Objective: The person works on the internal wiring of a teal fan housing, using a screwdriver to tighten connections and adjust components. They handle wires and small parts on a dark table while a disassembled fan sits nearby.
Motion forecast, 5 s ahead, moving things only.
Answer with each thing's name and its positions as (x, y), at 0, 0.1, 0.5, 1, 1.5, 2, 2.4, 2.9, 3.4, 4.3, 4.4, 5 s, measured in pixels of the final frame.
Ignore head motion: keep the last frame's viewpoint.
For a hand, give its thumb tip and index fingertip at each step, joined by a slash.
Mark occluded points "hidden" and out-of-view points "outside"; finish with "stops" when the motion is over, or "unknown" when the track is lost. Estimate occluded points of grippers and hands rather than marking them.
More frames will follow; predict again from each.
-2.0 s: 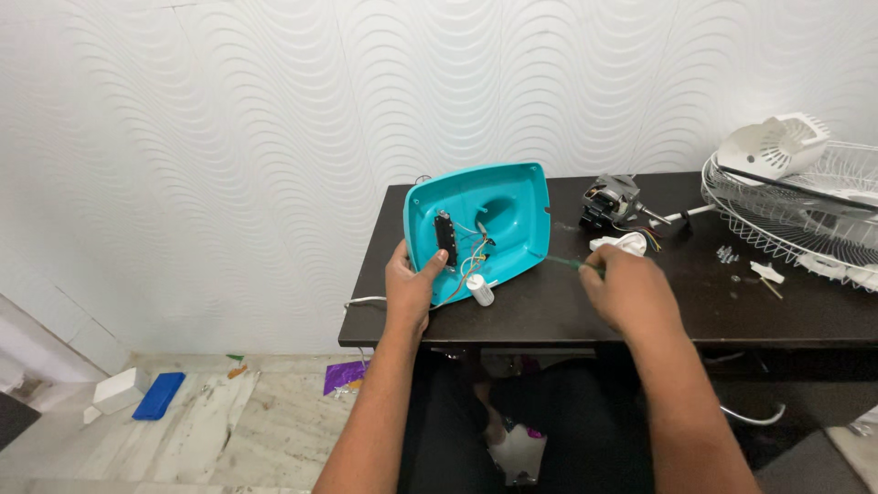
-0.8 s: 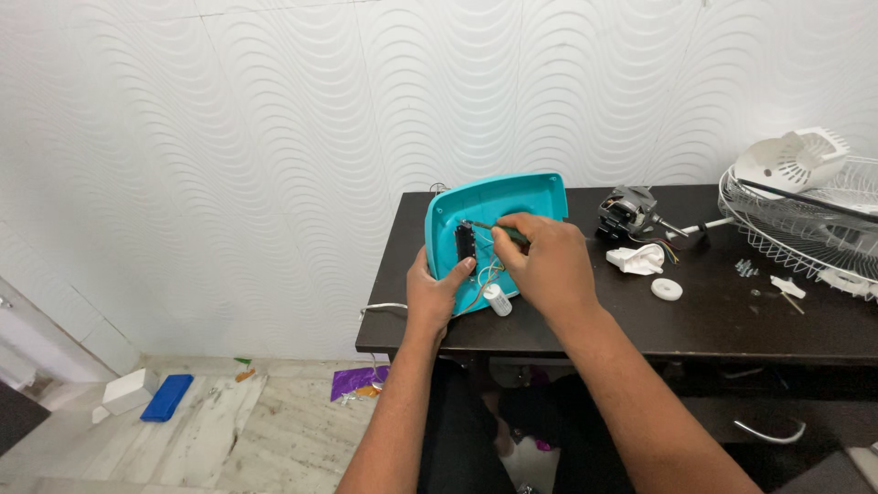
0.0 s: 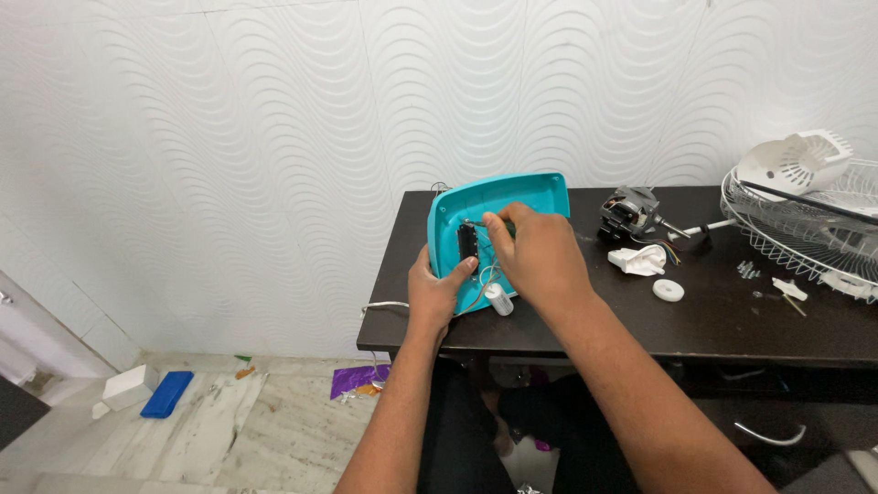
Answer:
green screwdriver: (502, 225) (502, 223) (495, 225) (489, 228) (507, 196) (494, 201) (491, 193) (497, 200) (492, 197) (530, 208) (550, 230) (584, 299)
small silver screw: (466, 221) (467, 219) (466, 220) (467, 221) (468, 221) (469, 221) (471, 221) (472, 220) (481, 222) (498, 225) (520, 248) hidden
right hand: (489, 222)/(502, 225) (486, 220)/(499, 220) (489, 226)/(498, 227) (489, 242)/(487, 233) (508, 228)/(494, 207) (469, 225)/(479, 225) (475, 230)/(480, 221) (477, 226)/(482, 219) (474, 228)/(476, 219) (500, 234)/(502, 222) (523, 252)/(522, 240) (573, 309)/(574, 303)

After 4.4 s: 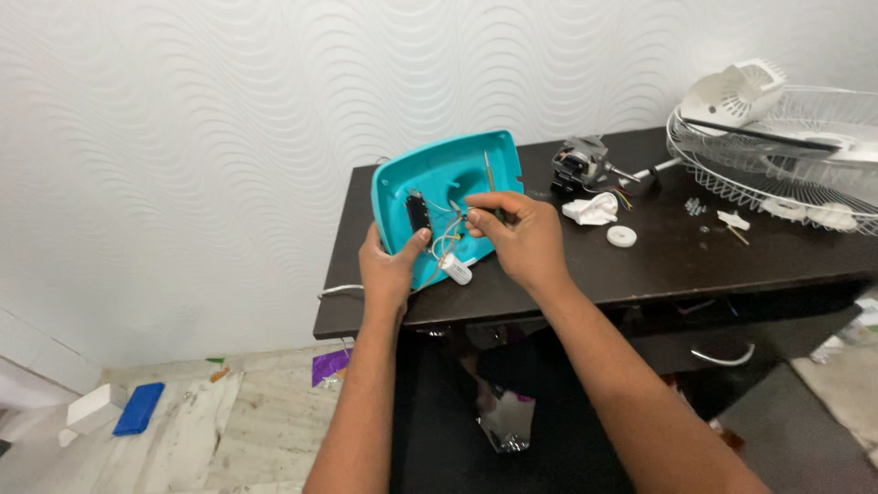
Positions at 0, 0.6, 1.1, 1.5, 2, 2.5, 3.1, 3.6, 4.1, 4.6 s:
green screwdriver: (492, 188) (537, 253) (548, 265) stops
small silver screw: (466, 210) hidden hidden hidden (688, 255) (687, 252) hidden hidden hidden hidden
right hand: (470, 214)/(468, 202) (529, 265)/(529, 258) (652, 239)/(656, 235) (679, 253)/(686, 250) (676, 315)/(689, 287) (641, 284)/(674, 260) (636, 246)/(673, 228) (641, 233)/(679, 220) (656, 228)/(677, 215) (680, 230)/(680, 229)

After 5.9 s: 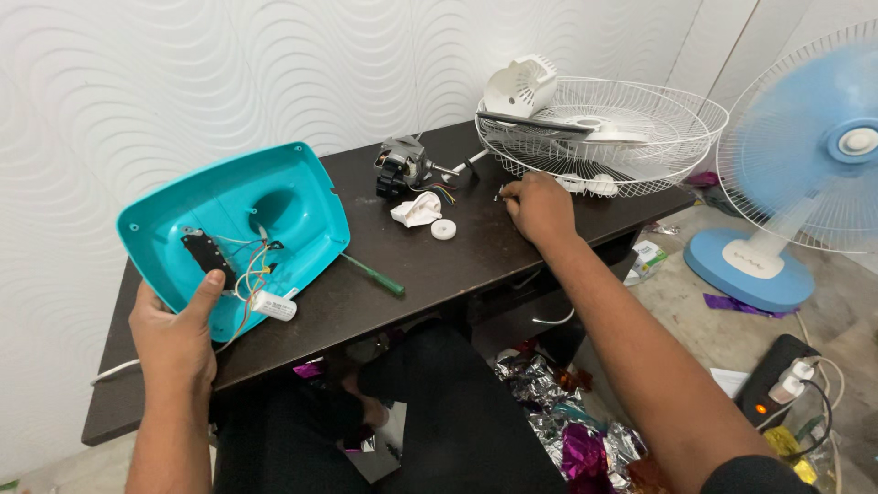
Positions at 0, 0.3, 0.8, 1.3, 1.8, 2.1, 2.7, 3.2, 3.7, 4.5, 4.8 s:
teal fan housing: (236, 237) (236, 238) (235, 234) (242, 233) (240, 232) (242, 232) (242, 232) (243, 233) (243, 231) (253, 231) (242, 234)
small silver screw: (495, 199) (495, 199) (427, 220) (321, 262) (349, 231) (340, 259) (321, 315) (321, 315) (321, 315) (315, 291) hidden
right hand: (507, 202)/(506, 196) (503, 197)/(505, 193) (440, 216)/(439, 216) (348, 255)/(335, 249) (378, 227)/(370, 230) (378, 224)/(375, 227) (358, 253)/(356, 247) (376, 305)/(358, 293) (350, 315)/(345, 288) (345, 288)/(347, 282) (367, 266)/(371, 266)

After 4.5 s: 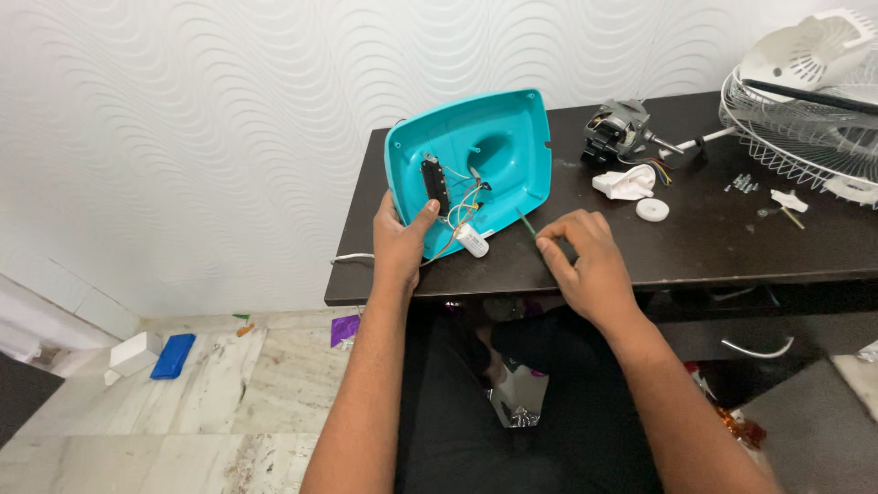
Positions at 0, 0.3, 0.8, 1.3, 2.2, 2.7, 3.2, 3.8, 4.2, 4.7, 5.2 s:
small silver screw: (536, 237) hidden hidden hidden hidden hidden hidden hidden (593, 219) (562, 229) (509, 205)
left hand: (437, 203)/(423, 184) (433, 207)/(413, 185) (444, 226)/(413, 180) (447, 224)/(421, 182) (444, 224)/(422, 190) (441, 223)/(418, 192) (439, 222)/(417, 194) (441, 221)/(421, 189) (438, 220)/(423, 188) (427, 199)/(419, 183) (440, 199)/(429, 194)
right hand: (542, 244)/(545, 239) (568, 229)/(571, 229) (584, 223)/(573, 217) (574, 230)/(568, 224) (574, 232)/(565, 226) (565, 236)/(563, 229) (563, 236)/(558, 228) (584, 223)/(570, 217) (586, 219)/(576, 216) (565, 235)/(565, 226) (522, 215)/(522, 205)

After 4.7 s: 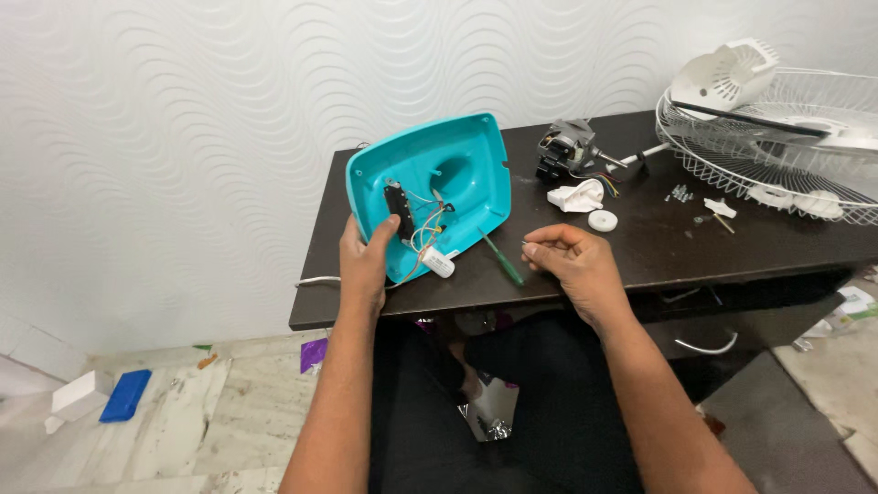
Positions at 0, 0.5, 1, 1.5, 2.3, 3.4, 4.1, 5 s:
small silver screw: (524, 244) (482, 225) (394, 184) (393, 180) (395, 180) hidden hidden hidden
right hand: (528, 249)/(528, 241) (487, 232)/(486, 222) (402, 191)/(400, 179) (400, 184)/(397, 176) (401, 182)/(396, 175) (388, 182)/(397, 178) stops

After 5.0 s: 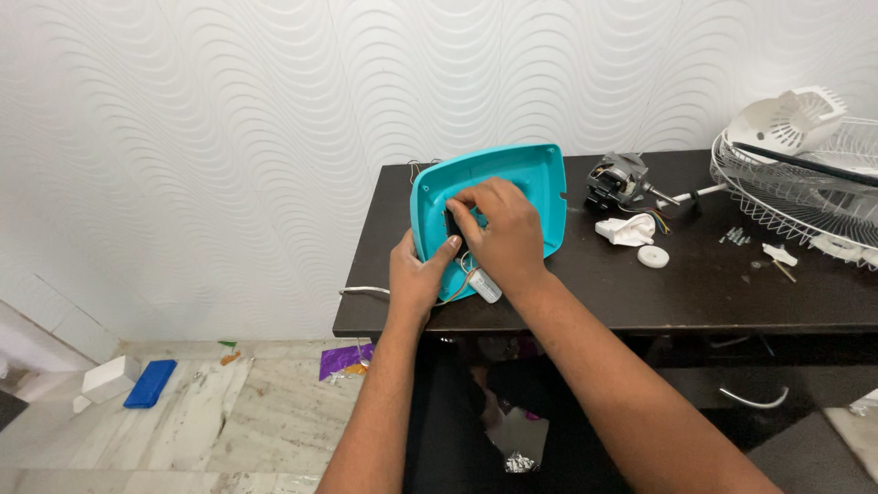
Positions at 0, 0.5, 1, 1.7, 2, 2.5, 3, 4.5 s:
green screwdriver: hidden hidden hidden (584, 312) (582, 297) (579, 271) (526, 256) (511, 282)
white cylindrical capacitor: (484, 285) (489, 286) (499, 288) (518, 288) (520, 287) (513, 292) stops
left hand: (457, 240)/(449, 233) (459, 239)/(449, 232) (456, 252)/(445, 232) (464, 257)/(442, 228) (469, 265)/(443, 227) (469, 265)/(447, 238) (465, 265)/(446, 240) (457, 255)/(449, 243)
right hand: (452, 206)/(461, 202) (510, 247)/(510, 239) (483, 293)/(484, 253) (496, 284)/(501, 271) (514, 274)/(523, 268) (574, 277)/(583, 277) (516, 259)/(523, 249) (499, 276)/(504, 271)

